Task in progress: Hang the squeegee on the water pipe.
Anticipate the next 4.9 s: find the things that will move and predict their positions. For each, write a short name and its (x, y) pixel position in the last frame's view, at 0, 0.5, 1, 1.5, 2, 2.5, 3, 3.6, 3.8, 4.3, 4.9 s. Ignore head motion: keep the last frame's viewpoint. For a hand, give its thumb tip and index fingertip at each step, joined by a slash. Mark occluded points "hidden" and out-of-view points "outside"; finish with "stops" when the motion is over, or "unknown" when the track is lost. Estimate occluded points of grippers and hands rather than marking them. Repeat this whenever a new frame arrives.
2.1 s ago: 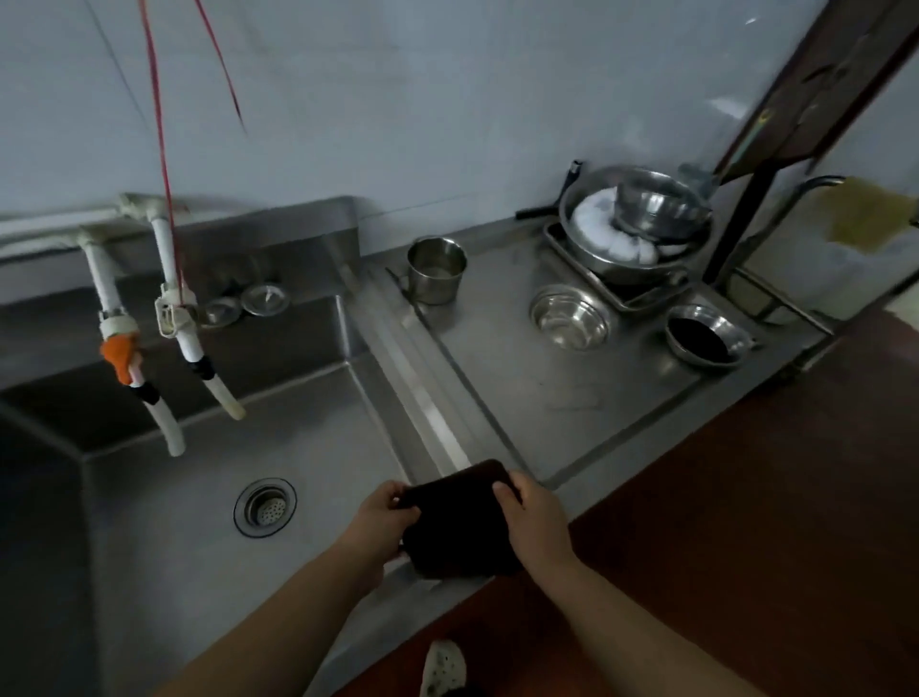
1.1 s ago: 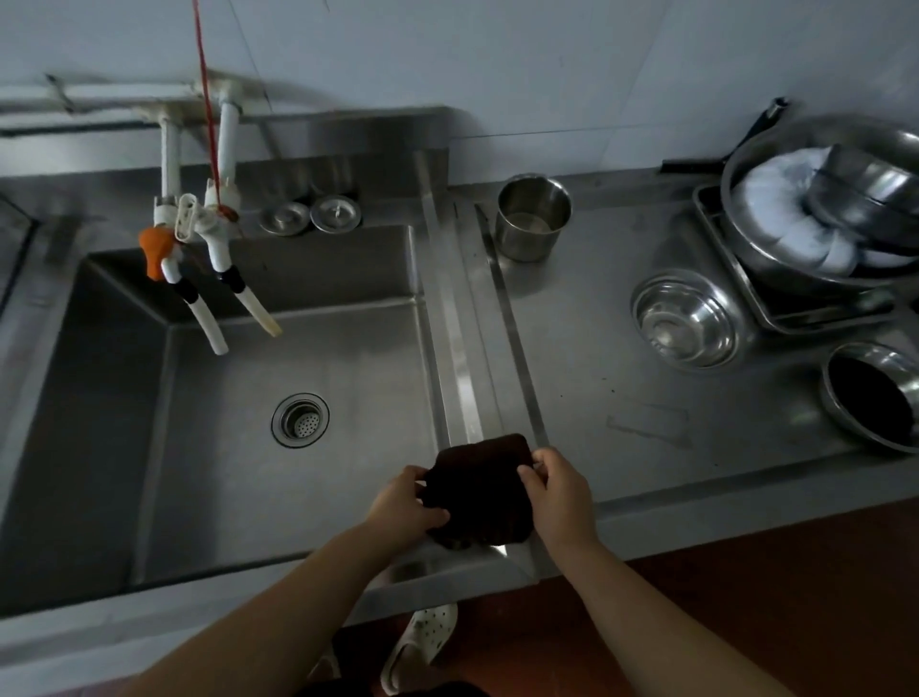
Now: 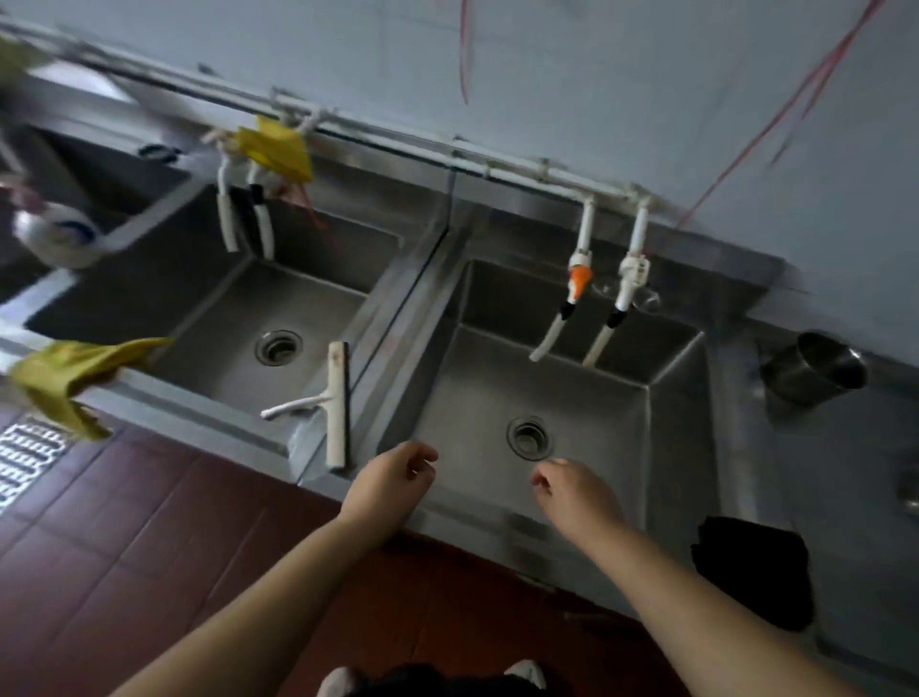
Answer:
white squeegee: (330, 404) (330, 404) (331, 398) (351, 347) (435, 274) (511, 239) (514, 245) (508, 243) stops
yellow rubber glove: (72, 377) (72, 377) (72, 377) (72, 377) (72, 377) (72, 377) (72, 377) (72, 377) (72, 377) (72, 377) (90, 366)
left hand: (431, 469)/(437, 455) (230, 457)/(243, 444) (292, 392)/(290, 377) (315, 332)/(314, 332) (351, 258)/(360, 231) (378, 260)/(386, 257) (390, 266)/(399, 271) (388, 272)/(398, 271) (383, 269)/(395, 264) (292, 288)/(309, 283) (64, 342)/(73, 333)
right hand: (539, 478)/(532, 478) (346, 445)/(339, 450) (350, 379)/(341, 386) (337, 327)/(334, 323) (420, 255)/(425, 266) (501, 221)/(504, 233) (498, 229)/(506, 241) (503, 238)/(517, 234) (482, 262)/(484, 259) (376, 331)/(370, 320) (203, 315)/(211, 319)

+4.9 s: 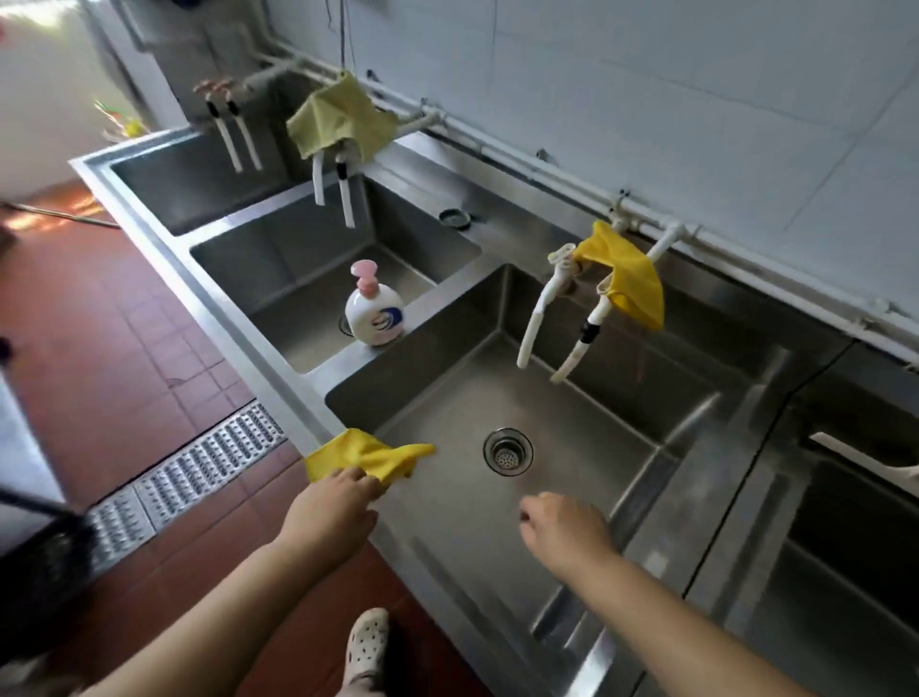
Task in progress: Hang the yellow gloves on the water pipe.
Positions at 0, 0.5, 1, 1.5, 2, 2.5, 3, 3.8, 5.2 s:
yellow rubber glove: (362, 458) (364, 484) (351, 483) (458, 357) (487, 290) (452, 301) (457, 287) (419, 514) outside
yellow rubber glove: (626, 273) (626, 273) (626, 273) (626, 273) (626, 273) (604, 261) (501, 264) (402, 532) outside
left hand: (383, 502)/(387, 480) (329, 436)/(331, 419) (322, 423)/(327, 425) (441, 345)/(446, 315) (474, 270)/(477, 272) (445, 277)/(455, 260) (443, 256)/(454, 249) (428, 449)/(458, 456) outside
right hand: (522, 509)/(521, 506) (403, 486)/(393, 490) (367, 449)/(366, 451) (437, 312)/(437, 318) (602, 202)/(590, 212) (608, 219)/(624, 224) (512, 223)/(521, 219) (425, 499)/(434, 486) outside

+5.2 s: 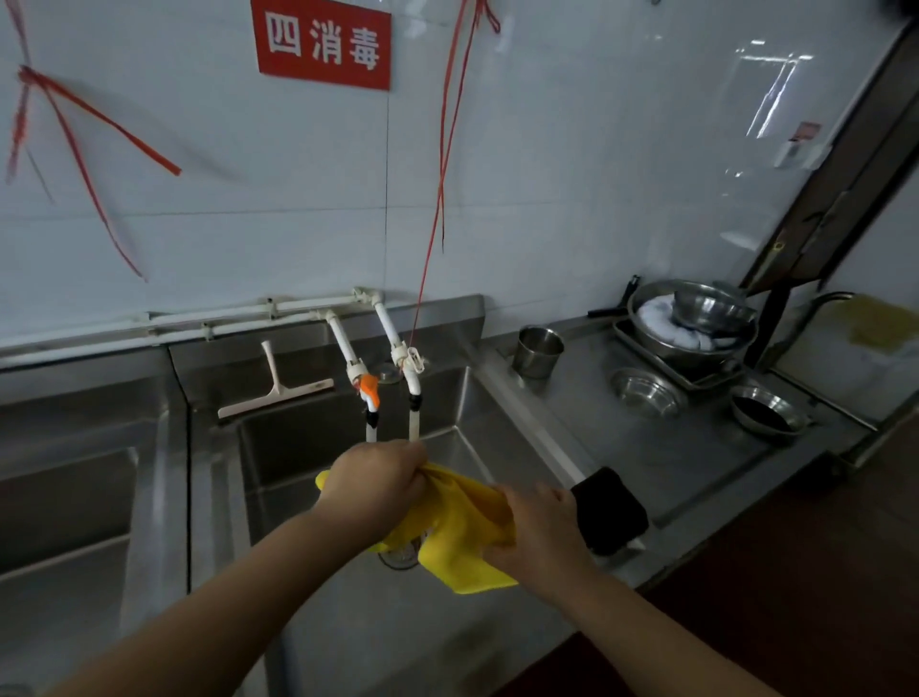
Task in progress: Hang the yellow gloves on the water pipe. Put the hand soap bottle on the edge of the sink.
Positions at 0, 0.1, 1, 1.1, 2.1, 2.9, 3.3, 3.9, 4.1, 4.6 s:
yellow rubber glove: (448, 532) (450, 503) (436, 305) (429, 305) (417, 321) (426, 323) stops
yellow rubber glove: (462, 523) (465, 493) (445, 306) (438, 305) (423, 314) (436, 321) stops
left hand: (423, 457)/(421, 466) (424, 426)/(424, 435) (395, 264)/(408, 260) (397, 265)/(408, 262) (396, 287)/(391, 271) (334, 368)/(341, 361) (238, 517)/(241, 504) outside unknown
right hand: (475, 546)/(483, 481) (476, 506)/(488, 460) (478, 295)/(478, 296) (473, 299)/(472, 302) (443, 311)/(435, 305) (407, 351)/(398, 348) (349, 439)/(339, 444) outside outside unknown

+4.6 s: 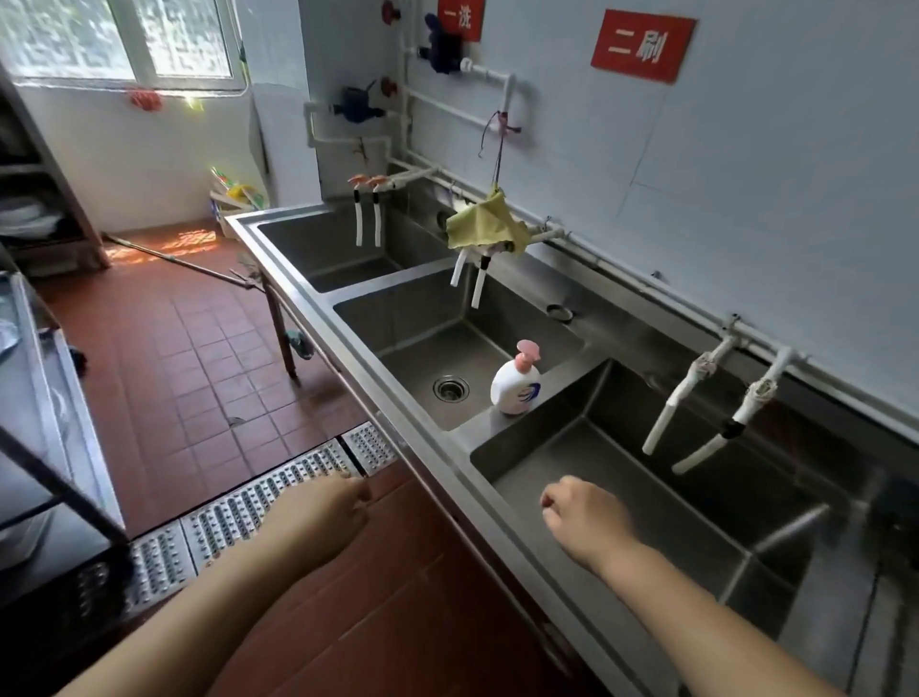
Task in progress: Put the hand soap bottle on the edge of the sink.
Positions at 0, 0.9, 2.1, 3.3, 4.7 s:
white hand soap bottle with pink pump: (515, 384) (513, 377) outside outside outside
left hand: (373, 494)/(380, 485) (409, 368)/(414, 369) outside outside outside
right hand: (543, 497)/(540, 498) (516, 338)/(529, 337) outside outside outside

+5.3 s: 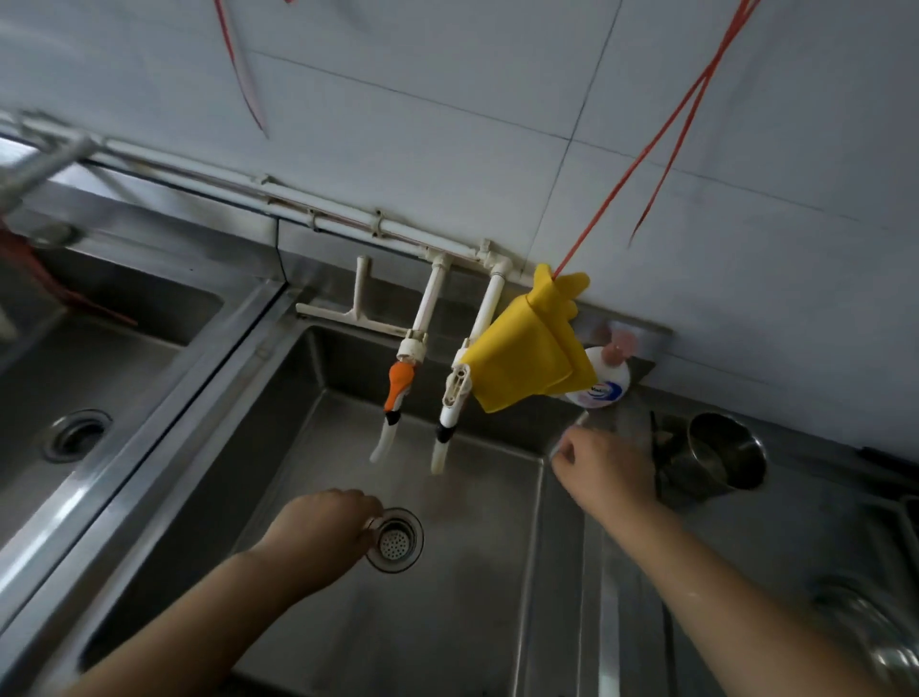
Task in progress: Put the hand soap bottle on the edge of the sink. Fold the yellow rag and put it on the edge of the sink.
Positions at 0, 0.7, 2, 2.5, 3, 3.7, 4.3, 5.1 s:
left hand: (381, 523)/(389, 505) outside outside outside outside outside outside outside
right hand: (556, 449)/(563, 452) outside outside outside outside outside outside outside

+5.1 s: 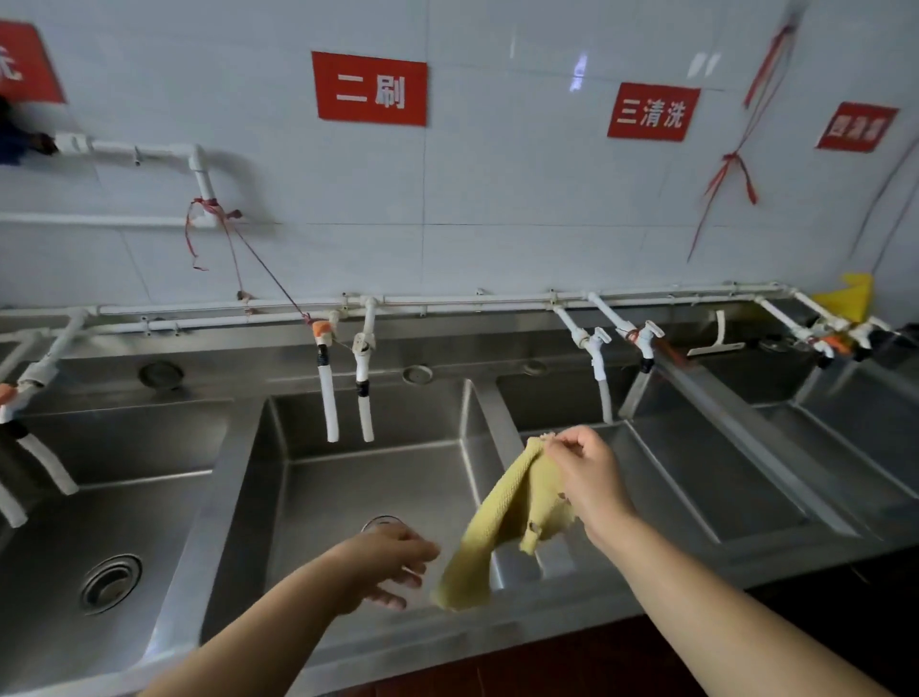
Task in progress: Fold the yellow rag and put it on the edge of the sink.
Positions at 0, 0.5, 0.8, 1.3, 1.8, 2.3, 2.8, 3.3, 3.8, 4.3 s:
pale yellow rag: (514, 510) (763, 506) (882, 543) outside outside outside outside outside outside outside
left hand: (438, 548)/(431, 553) (721, 576)/(720, 574) (848, 580)/(825, 607) (868, 481)/(829, 448) (901, 399)/(911, 384) outside outside outside outside outside
right hand: (547, 438)/(548, 443) (804, 436)/(809, 433) (913, 445)/(917, 440) outside outside outside outside outside outside outside

